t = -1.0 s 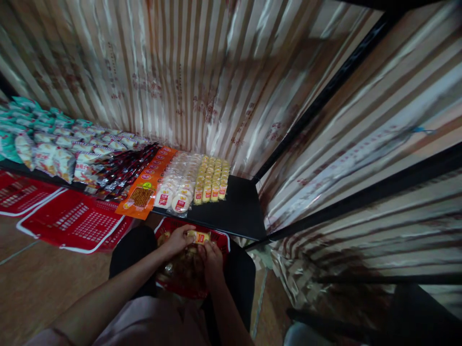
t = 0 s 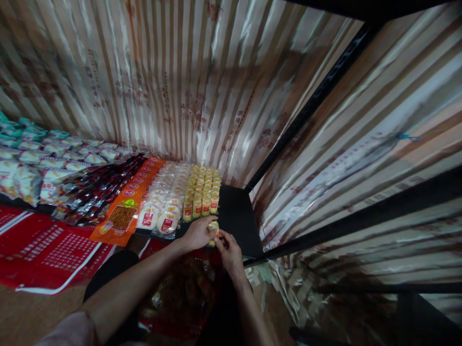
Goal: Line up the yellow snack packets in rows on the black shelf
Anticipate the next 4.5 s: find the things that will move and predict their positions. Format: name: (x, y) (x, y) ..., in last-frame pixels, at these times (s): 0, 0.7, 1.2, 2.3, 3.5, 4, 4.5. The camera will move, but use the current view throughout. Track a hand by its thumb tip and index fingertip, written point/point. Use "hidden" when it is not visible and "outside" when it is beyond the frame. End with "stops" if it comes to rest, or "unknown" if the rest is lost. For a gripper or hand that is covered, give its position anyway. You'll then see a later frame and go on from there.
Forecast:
yellow snack packet with red label: (214, 231) (217, 210) stops
left hand: (214, 231)/(218, 219) (203, 224)/(211, 212) stops
right hand: (216, 238)/(216, 231) (219, 213)/(219, 213) stops

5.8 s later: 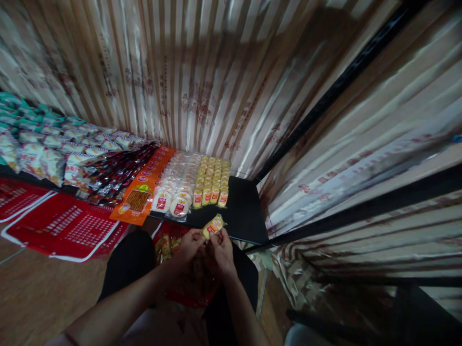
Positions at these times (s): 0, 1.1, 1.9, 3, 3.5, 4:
yellow snack packet with red label: (213, 227) (215, 202) stops
left hand: (206, 236)/(205, 234) (207, 218)/(213, 210) (208, 221)/(216, 214) (168, 245)/(171, 239) unknown
right hand: (211, 232)/(211, 228) (219, 206)/(219, 204) (220, 209)/(219, 207) unknown

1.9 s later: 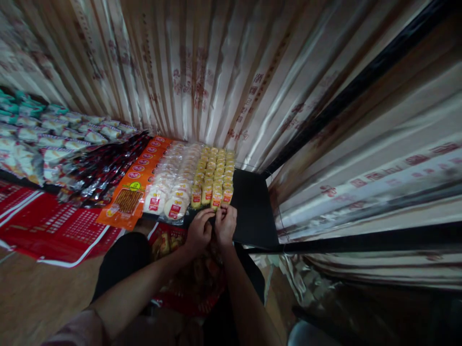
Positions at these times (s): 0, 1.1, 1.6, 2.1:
left hand: (207, 225)/(216, 217) (166, 246)/(170, 238) unknown

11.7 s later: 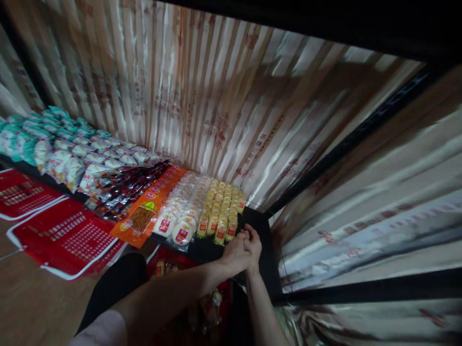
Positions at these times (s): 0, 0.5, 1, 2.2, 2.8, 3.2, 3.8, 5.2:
yellow snack packet with red label: (245, 234) (227, 258) (216, 258) hidden hidden hidden hidden hidden
right hand: (243, 233)/(244, 225) (228, 258)/(227, 246) (222, 254)/(219, 244) (205, 174)/(200, 172) (201, 173)/(200, 174) (201, 174)/(200, 174) (199, 175)/(200, 177) (196, 176)/(196, 177)

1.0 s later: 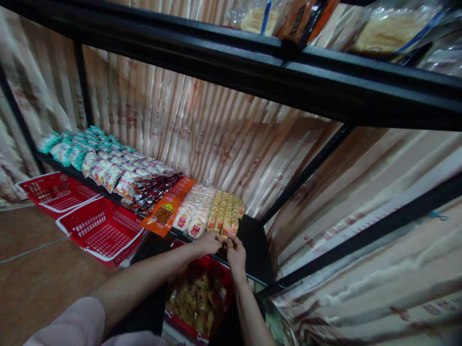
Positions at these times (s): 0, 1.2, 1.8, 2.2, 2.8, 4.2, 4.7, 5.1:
left hand: (222, 246)/(225, 245) (201, 185)/(201, 186) (201, 184)/(201, 185) (202, 184)/(200, 186) (201, 183)/(200, 184) (200, 190)/(199, 191) (197, 186)/(197, 188) (196, 191)/(196, 193)
right hand: (230, 240)/(227, 235) (212, 185)/(208, 183) (208, 185)/(207, 186) (208, 185)/(207, 186) (207, 186)/(207, 188) stops

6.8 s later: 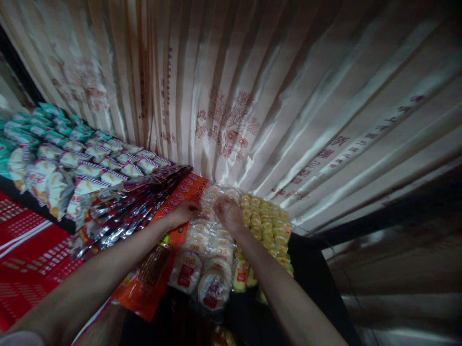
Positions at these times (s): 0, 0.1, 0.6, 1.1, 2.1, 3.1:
left hand: (203, 214)/(202, 215) (202, 212)/(202, 212) (197, 213)/(192, 219) (198, 216)/(199, 217) (188, 224)/(184, 228) (188, 236)/(182, 238)
right hand: (217, 207)/(215, 208) (214, 208)/(213, 208) (214, 214)/(212, 215) (211, 221)/(210, 222) (208, 225)/(207, 227) (205, 232)/(207, 236)

